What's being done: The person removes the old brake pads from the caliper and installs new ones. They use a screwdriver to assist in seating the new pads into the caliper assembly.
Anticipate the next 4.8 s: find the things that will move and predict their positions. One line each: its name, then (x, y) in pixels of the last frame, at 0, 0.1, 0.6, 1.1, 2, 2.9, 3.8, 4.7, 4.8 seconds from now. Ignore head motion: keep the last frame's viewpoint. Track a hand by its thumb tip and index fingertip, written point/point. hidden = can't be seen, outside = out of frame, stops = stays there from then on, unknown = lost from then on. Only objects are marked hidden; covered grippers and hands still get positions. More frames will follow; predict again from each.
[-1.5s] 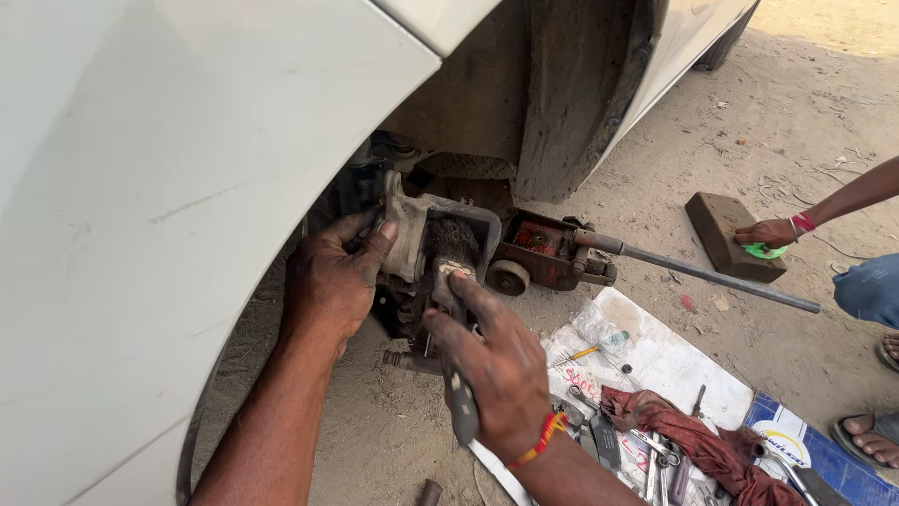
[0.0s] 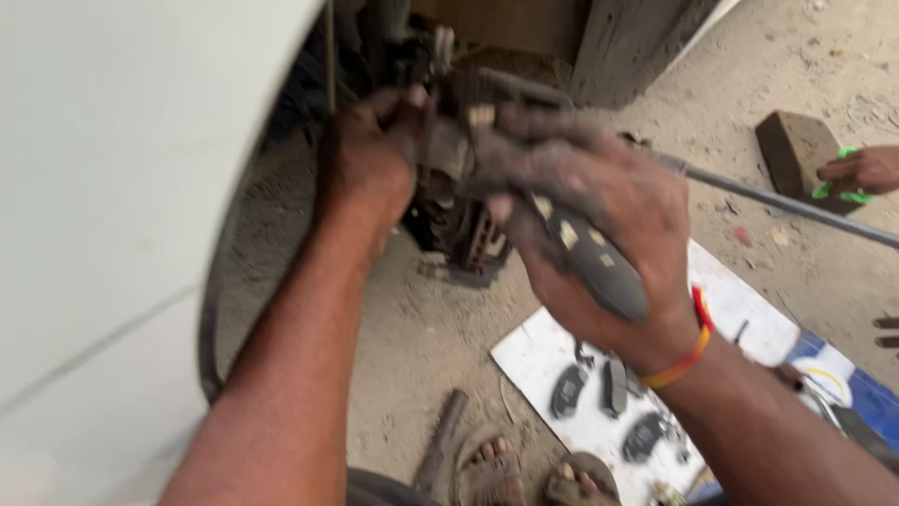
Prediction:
metal brake caliper: (457, 134) (455, 129) (487, 135) (489, 133) (490, 135) (502, 133) (494, 133) stops
black-handled paintbrush: (541, 211) (496, 190) (487, 287) (516, 260) (484, 281) (492, 286) (415, 332) (542, 296) (564, 299)
left hand: (421, 87)/(426, 102) (410, 106)/(428, 127) (425, 83)/(400, 83) (436, 115)/(408, 109) (446, 97)/(409, 84) (452, 104)/(421, 96) (442, 97)/(417, 100) (441, 97)/(425, 90) (441, 99)/(425, 98)
right hand: (487, 195)/(490, 182) (459, 178)/(461, 160) (487, 282)/(471, 253) (504, 281)/(489, 253) (448, 281)/(443, 261) (451, 271)/(470, 251) (386, 342)/(394, 338) (501, 290)/(502, 272) (531, 285)/(532, 276)

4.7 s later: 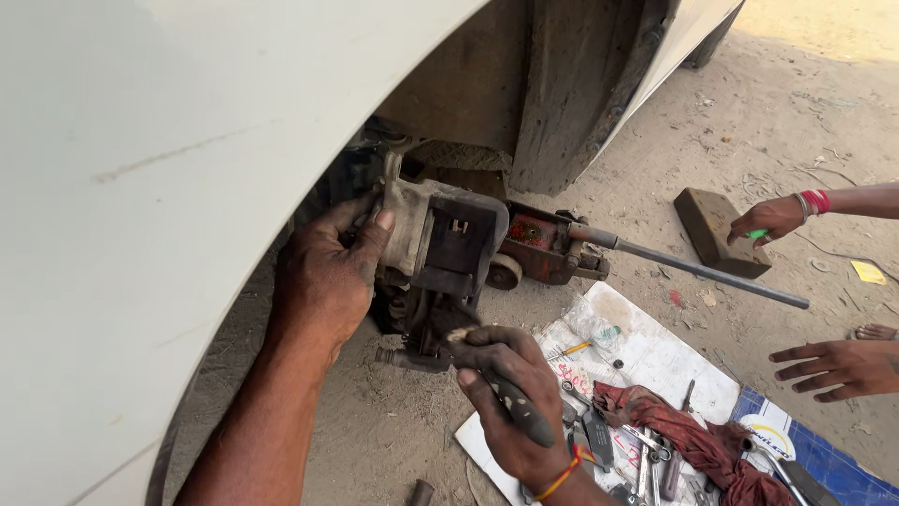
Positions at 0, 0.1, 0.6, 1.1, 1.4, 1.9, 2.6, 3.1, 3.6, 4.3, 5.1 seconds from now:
metal brake caliper: (435, 233) (434, 232) (439, 226) (438, 235) (431, 240) (431, 241) (429, 236) (425, 240) (412, 247) (434, 246) (449, 231)
black-handled paintbrush: (494, 372) (514, 372) (491, 355) (407, 388) (377, 390) (363, 372) (539, 381) (557, 371) (577, 307) (592, 362) (611, 432)
thin metal brake pad shim: hidden hidden hidden (545, 414) (545, 414) (545, 414) (545, 414) (545, 414) (545, 414) (545, 414) (512, 334)
left hand: (391, 213)/(377, 203) (391, 214)/(378, 208) (397, 205)/(366, 198) (398, 209)/(373, 202) (389, 217)/(364, 210) (386, 224)/(379, 207) (381, 218)/(368, 211) (378, 224)/(370, 214) (378, 234)/(362, 223) (441, 213)/(411, 183) (479, 202)/(452, 175)
right hand: (458, 371)/(458, 354) (485, 362)/(485, 354) (469, 361)/(471, 357) (393, 392)/(397, 372) (360, 368)/(369, 356) (356, 376)/(374, 339) (516, 365)/(519, 363) (544, 358)/(541, 356) (558, 309)/(568, 315) (567, 419)/(574, 413) (509, 348)/(508, 346)

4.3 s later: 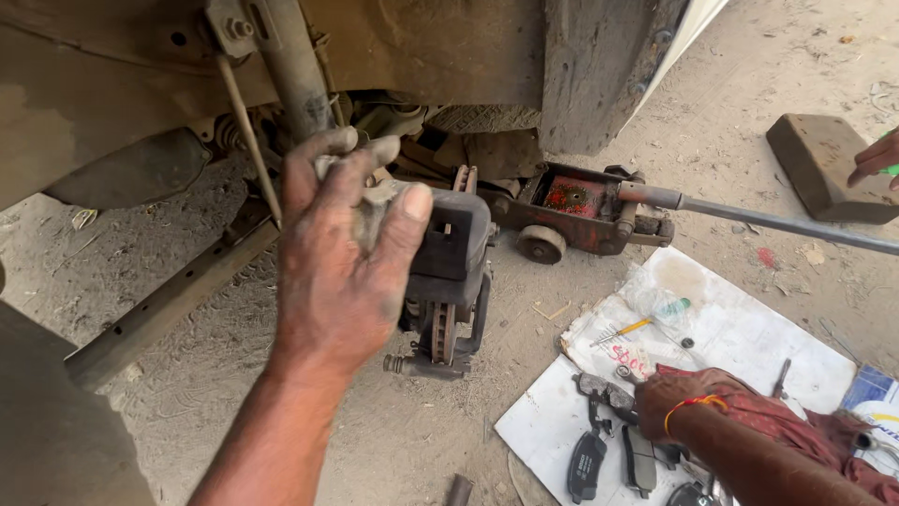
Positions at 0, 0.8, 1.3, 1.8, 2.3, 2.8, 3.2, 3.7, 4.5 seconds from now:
metal brake caliper: (421, 236) (432, 219) (440, 238) (447, 256) (431, 249) (435, 250) (446, 226) (439, 236) (430, 232)
black-handled paintbrush: (653, 356) (678, 443) (678, 443) (678, 443) (678, 443) (678, 443) (678, 443) (678, 443) hidden
thin metal brake pad shim: (597, 410) (554, 316) (616, 270) (577, 218) (559, 228) (596, 251) (611, 221) (608, 239) hidden
red dotted rag: (751, 410) (751, 410) (751, 410) (751, 410) (751, 410) (751, 410) (751, 410) (751, 410) (520, 305)
left hand: (419, 195)/(390, 154) (462, 178)/(438, 139) (464, 196)/(436, 152) (471, 223)/(449, 223) (504, 262)/(486, 249) (489, 269)/(475, 261) (501, 259)/(484, 254) (495, 258)/(479, 250) (498, 258)/(494, 237)
right hand: (635, 396)/(644, 387) (560, 323)/(559, 319) (562, 285)/(576, 298) (547, 274)/(552, 253) (547, 278)/(551, 251) (713, 394)/(709, 365) (891, 230)/(837, 219) (877, 228)/(830, 218) (505, 265)/(516, 226)

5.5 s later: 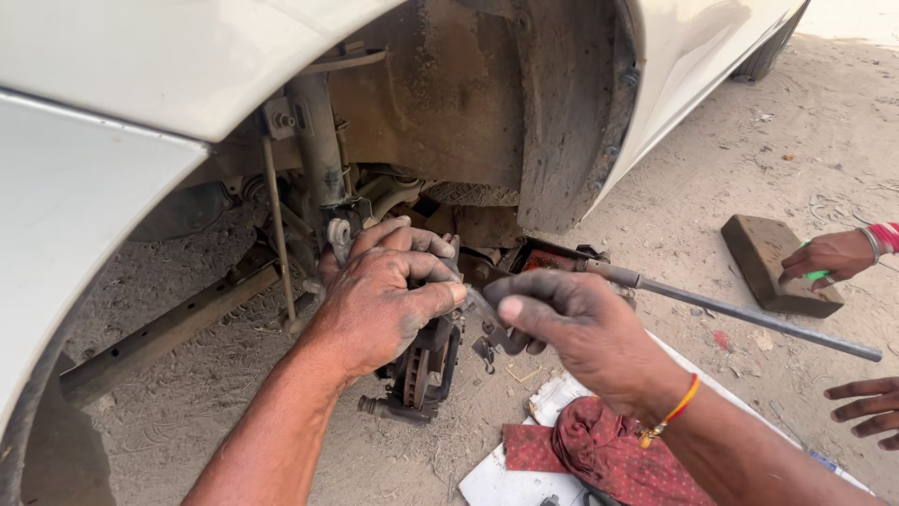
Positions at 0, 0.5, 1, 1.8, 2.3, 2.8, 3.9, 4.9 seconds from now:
metal brake caliper: (410, 302) (416, 289) (423, 301) (426, 291) (430, 289) (431, 293) (433, 291) (425, 290)
thin metal brake pad shim: (480, 312) (505, 285) (502, 314) (494, 293) (487, 306) (500, 335) (453, 361) (517, 341)
left hand: (465, 301)/(460, 296) (476, 278)/(458, 286) (479, 305)/(459, 308) (485, 306)/(459, 311) (478, 323)/(462, 313) (456, 259)/(465, 254) (443, 288)/(450, 263) (412, 269)/(428, 262)
right hand: (506, 310)/(492, 302) (531, 307)/(539, 291) (541, 318)/(544, 268) (511, 332)/(524, 309) (520, 284)/(502, 271) (538, 333)/(542, 325) (462, 362)/(462, 355) (539, 333)/(519, 333)

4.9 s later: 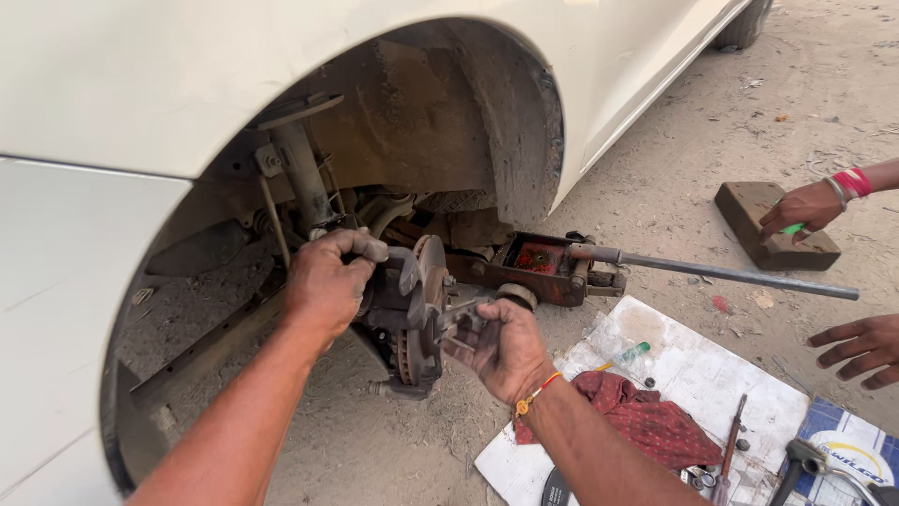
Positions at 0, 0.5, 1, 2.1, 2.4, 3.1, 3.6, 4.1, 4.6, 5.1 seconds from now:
metal brake caliper: (382, 281) (382, 271) (373, 274) (358, 276) (354, 278) (370, 277) stops
thin metal brake pad shim: (464, 313) (412, 277) (407, 268) (398, 346) (403, 354) (395, 341) (398, 332) (399, 323) stops
left hand: (370, 266)/(381, 259) (377, 257)/(380, 247) (349, 248)/(364, 258) (311, 261)/(341, 303) (311, 264)/(347, 315) (322, 258)/(333, 304) (318, 260)/(346, 306) (319, 260)/(333, 301) (319, 260)/(355, 312) (323, 259)/(326, 304)
right hand: (481, 305)/(465, 307) (445, 267)/(443, 265) (436, 252)/(425, 251) (425, 349)/(422, 347) (426, 348)/(423, 343) (422, 338)/(423, 331) (423, 338)/(431, 328) (424, 330)/(429, 325) (432, 321)/(434, 322) (427, 329)/(422, 327)

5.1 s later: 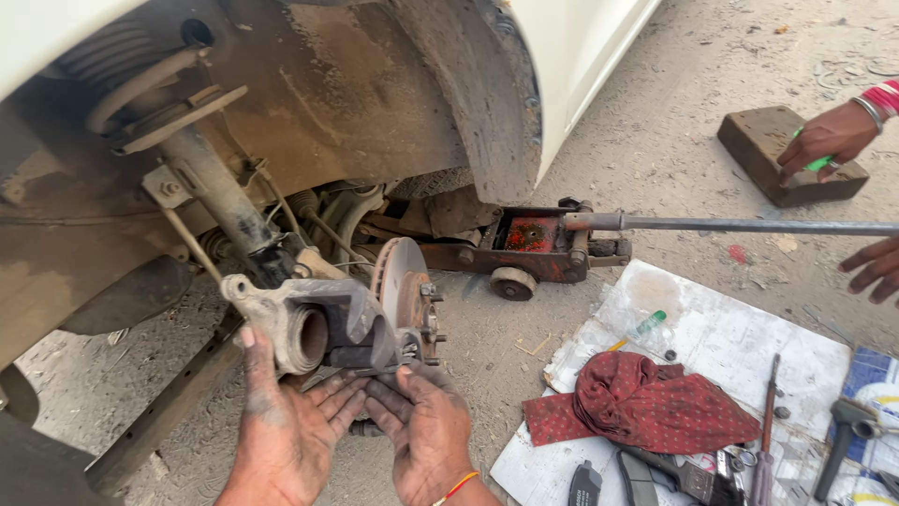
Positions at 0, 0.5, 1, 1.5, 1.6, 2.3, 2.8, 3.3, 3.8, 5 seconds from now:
metal brake caliper: (323, 326) (313, 327) (323, 327) (336, 323) (333, 322) (327, 338) (343, 339) (331, 324) (327, 340) (297, 352)
thin metal brake pad shim: (365, 371) (352, 373) (365, 372) (380, 369) (377, 370) (399, 368) (401, 377) (394, 369) (420, 373) (405, 380)
left hand: (243, 328)/(280, 359) (236, 331)/(308, 356) (248, 327)/(296, 356) (255, 328)/(330, 345) (256, 327)/(331, 343) (229, 353)/(291, 330) (246, 337)/(327, 339) (242, 336)/(315, 345) (268, 326)/(314, 348) (257, 325)/(293, 349)
right hand: (404, 370)/(401, 363) (402, 379)/(390, 370) (413, 363)/(400, 371) (422, 350)/(410, 361) (421, 348)/(407, 363) (427, 352)/(409, 364) (428, 359)/(405, 371) (440, 363)/(417, 383) (437, 375)/(427, 372) (406, 394)/(414, 383)

